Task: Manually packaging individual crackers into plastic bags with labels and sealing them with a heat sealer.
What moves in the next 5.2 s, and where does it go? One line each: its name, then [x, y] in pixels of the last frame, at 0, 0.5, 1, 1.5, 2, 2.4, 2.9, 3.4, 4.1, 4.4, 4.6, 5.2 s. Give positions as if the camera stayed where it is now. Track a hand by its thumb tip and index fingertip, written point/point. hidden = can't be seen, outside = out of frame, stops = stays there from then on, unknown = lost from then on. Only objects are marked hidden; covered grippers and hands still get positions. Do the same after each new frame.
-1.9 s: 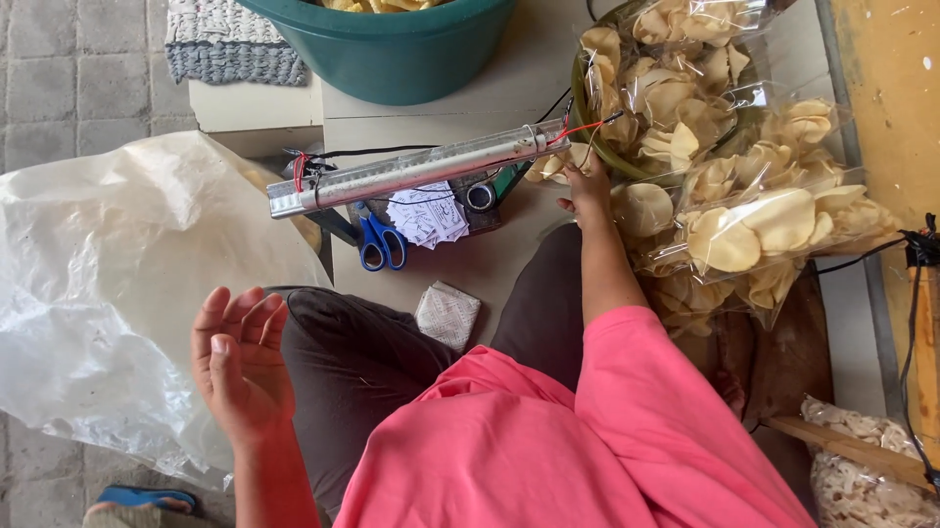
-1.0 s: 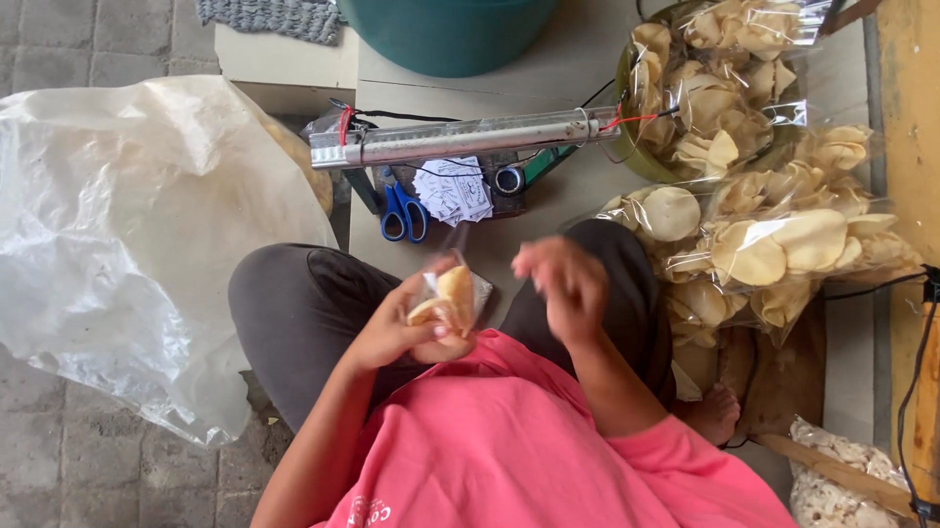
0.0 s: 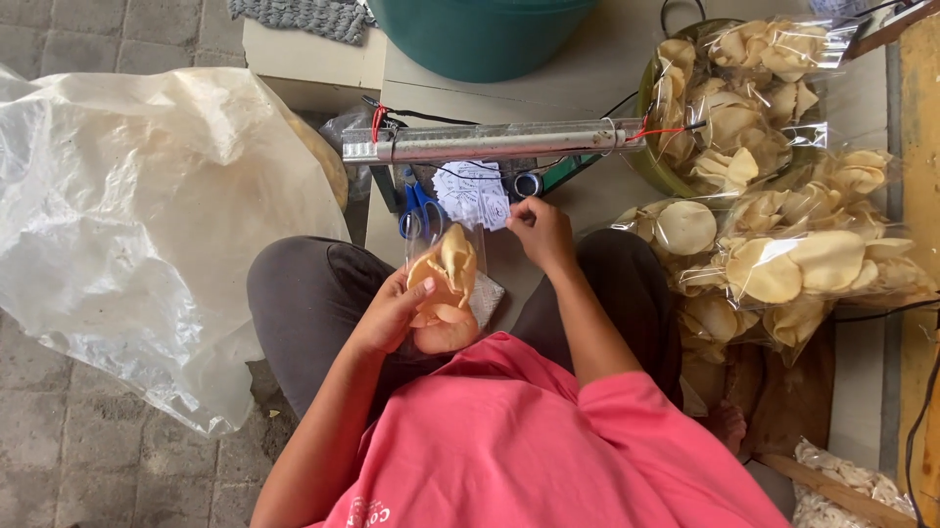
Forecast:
clear bag of crackers: [444, 286] [482, 274] [495, 273] [516, 278] [502, 275] [497, 249] [499, 250] [500, 231] [501, 229] [502, 228] [500, 225] [453, 262]
printed paper label: [499, 217] [503, 278] [499, 306] [500, 302] [502, 297] [494, 266] [493, 252] [494, 223] [495, 221] [495, 219] [494, 226] [448, 289]
left hand: [433, 279]/[436, 262] [481, 312]/[478, 256] [474, 322]/[466, 215] [484, 299]/[475, 287] [471, 254]/[464, 251] [468, 244]/[483, 241] [453, 198]/[454, 199] [442, 173]/[446, 175] [443, 170]/[444, 172] [443, 170]/[446, 173] [441, 175]/[443, 176] [394, 252]/[395, 256]
right hand: [511, 221]/[515, 218] [523, 275]/[528, 270] [533, 283]/[522, 244] [564, 282]/[550, 284] [581, 240]/[578, 245] [540, 241]/[543, 226] [556, 191]/[555, 200] [558, 161]/[557, 173] [560, 158]/[559, 169] [563, 158]/[560, 166] [565, 161]/[561, 167] [563, 239]/[547, 219]

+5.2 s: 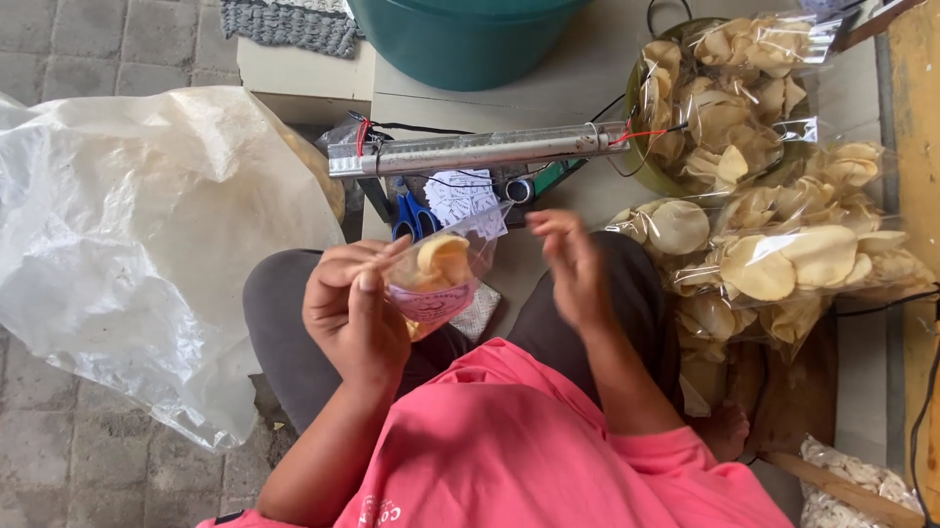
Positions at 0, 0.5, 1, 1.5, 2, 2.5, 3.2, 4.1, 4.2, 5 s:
clear bag of crackers: [436, 276] [462, 278] hidden hidden hidden hidden hidden hidden hidden hidden
clear bag of crackers: [801, 261] [801, 261] [801, 261] [776, 274] [439, 295] [431, 284] [463, 263] [464, 266] [466, 267] [494, 267]
printed paper label: [432, 302] [466, 306] hidden hidden hidden hidden hidden hidden hidden hidden
printed paper label: hidden hidden hidden hidden hidden [494, 208] [510, 220] [515, 287] [514, 288] [525, 299]
left hand: [378, 268]/[379, 271] [464, 299]/[412, 223] [198, 316]/[201, 235] [378, 281]/[373, 235] [441, 359]/[438, 286] [375, 280]/[415, 244] [464, 343]/[444, 230] [423, 283]/[405, 231] [431, 286]/[404, 230] [445, 303]/[423, 221]
right hand: [548, 249]/[534, 229] [486, 345]/[492, 247] [853, 178]/outside [778, 269]/[812, 249] [504, 222]/[510, 214] [494, 218]/[508, 202] [528, 220]/[530, 216] [540, 292]/[537, 297] [536, 292]/[531, 296] [531, 282]/[532, 226]

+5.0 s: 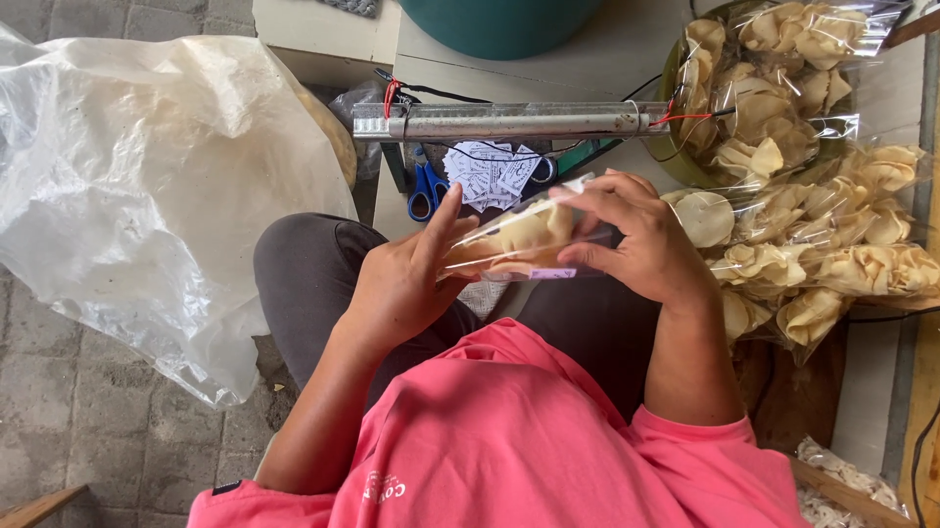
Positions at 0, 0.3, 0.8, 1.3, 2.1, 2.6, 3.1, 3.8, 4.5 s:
clear bag of crackers: [521, 238] [512, 235] [518, 246] [532, 259] [515, 268] [520, 274] [513, 263] [513, 230] [521, 207]
printed paper label: [551, 273] [544, 273] [545, 269] [546, 265] [505, 288] [510, 283] [516, 276] [511, 248] [524, 192]
left hand: [465, 272]/[453, 182] [460, 262]/[448, 238] [435, 327]/[431, 272] [497, 306]/[497, 238] [522, 327]/[506, 215] [498, 278]/[501, 270] [466, 221]/[456, 236] [469, 237]/[464, 237] [467, 153]/[466, 155]
right hand: [557, 256]/[563, 198] [576, 255]/[599, 236] [593, 273]/[607, 268] [597, 229]/[604, 233] [597, 274]/[550, 198] [559, 274]/[557, 271] [595, 217]/[586, 226] [550, 220]/[555, 222] [579, 144]/[578, 149]

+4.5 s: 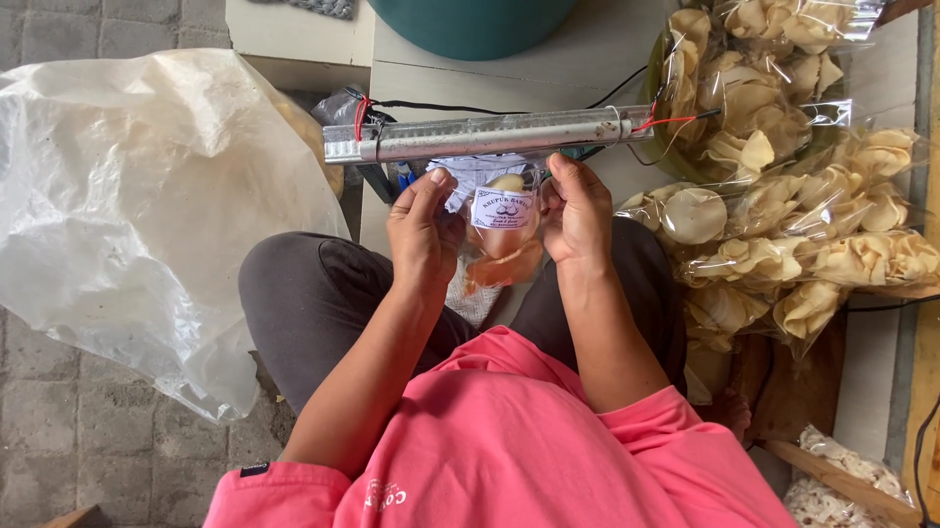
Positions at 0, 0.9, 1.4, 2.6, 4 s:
clear bag of crackers: [742, 139] [742, 139] [742, 139] [742, 139] [409, 286]
printed paper label: [502, 210] [504, 201] [498, 244] hidden hidden
left hand: [440, 174]/[440, 175] [439, 164]/[440, 162] [449, 208]/[448, 211] [156, 306]/[136, 260] [435, 342]/[405, 276]
right hand: [556, 158]/[555, 163] [559, 150]/[560, 156] [554, 194]/[569, 180] outside [499, 198]/[500, 185]

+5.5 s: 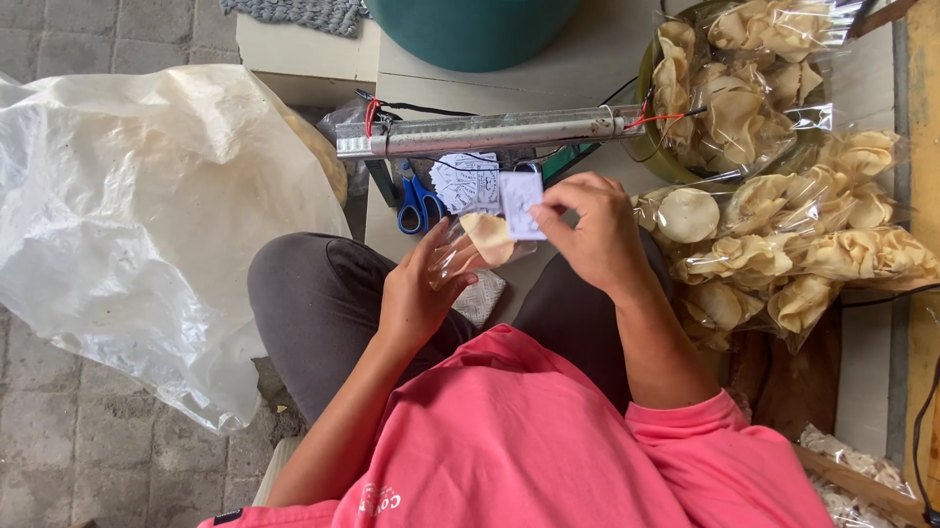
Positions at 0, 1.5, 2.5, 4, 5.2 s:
clear bag of crackers: [473, 246] [494, 258] [484, 281] [483, 248] [499, 232]
printed paper label: [523, 204] [490, 282] [493, 301] hidden [506, 233]
left hand: [477, 276]/[445, 215] [489, 293]/[473, 224] [498, 291]/[485, 228] [457, 246]/[466, 234] [440, 167]/[440, 169]
right hand: [535, 214]/[543, 224] [542, 243]/[514, 221] [492, 275]/[499, 259] [521, 236]/[521, 220] [557, 152]/[558, 163]

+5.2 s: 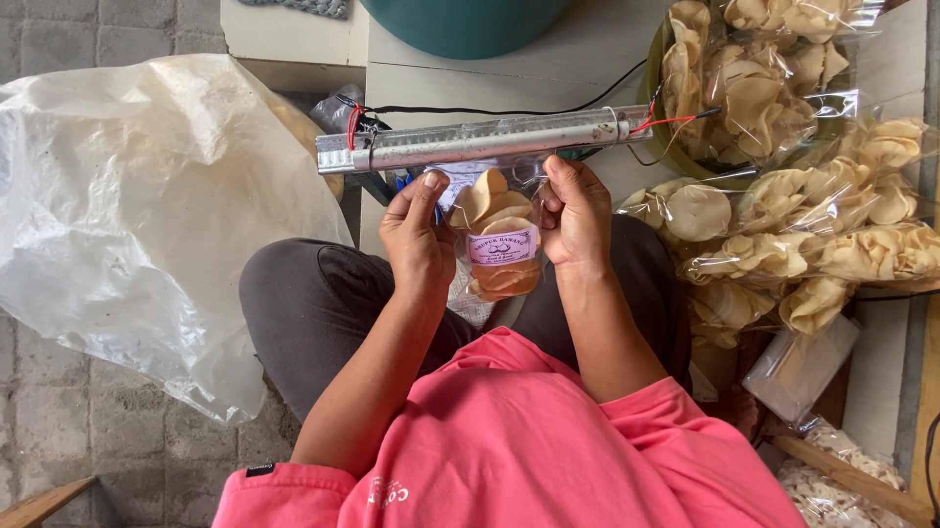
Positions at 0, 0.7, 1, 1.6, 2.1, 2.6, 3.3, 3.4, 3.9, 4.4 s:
clear bag of crackers: [498, 232] [498, 228] [500, 229] [463, 262] [708, 168] hidden hidden hidden hidden hidden
clear bag of crackers: [696, 213] [696, 213] [696, 213] [696, 213] [692, 216] [687, 219] [486, 342] [434, 333] [422, 293] [464, 293]
printed paper label: [502, 246] [503, 240] [504, 242] [605, 211] [723, 176] hidden hidden hidden hidden hidden
printed paper label: hidden hidden hidden hidden hidden hidden hidden hidden [489, 205] [484, 288]
left hand: [430, 179]/[431, 180] [430, 171]/[431, 172] [427, 175]/[429, 176] [439, 255]/[431, 258] [361, 292]/[296, 218] [329, 286]/[297, 231] [468, 375]/[480, 306] [444, 368]/[444, 295] [430, 313]/[413, 286] [459, 330]/[449, 255]
right hand: [556, 160]/[557, 171] [555, 152]/[558, 164] [555, 152]/[557, 163] [499, 241]/[495, 237] [775, 242]/[768, 218] [694, 195]/[708, 176] [535, 269]/[525, 256] [509, 214]/[513, 207] [484, 218]/[494, 217] [503, 298]/[522, 305]

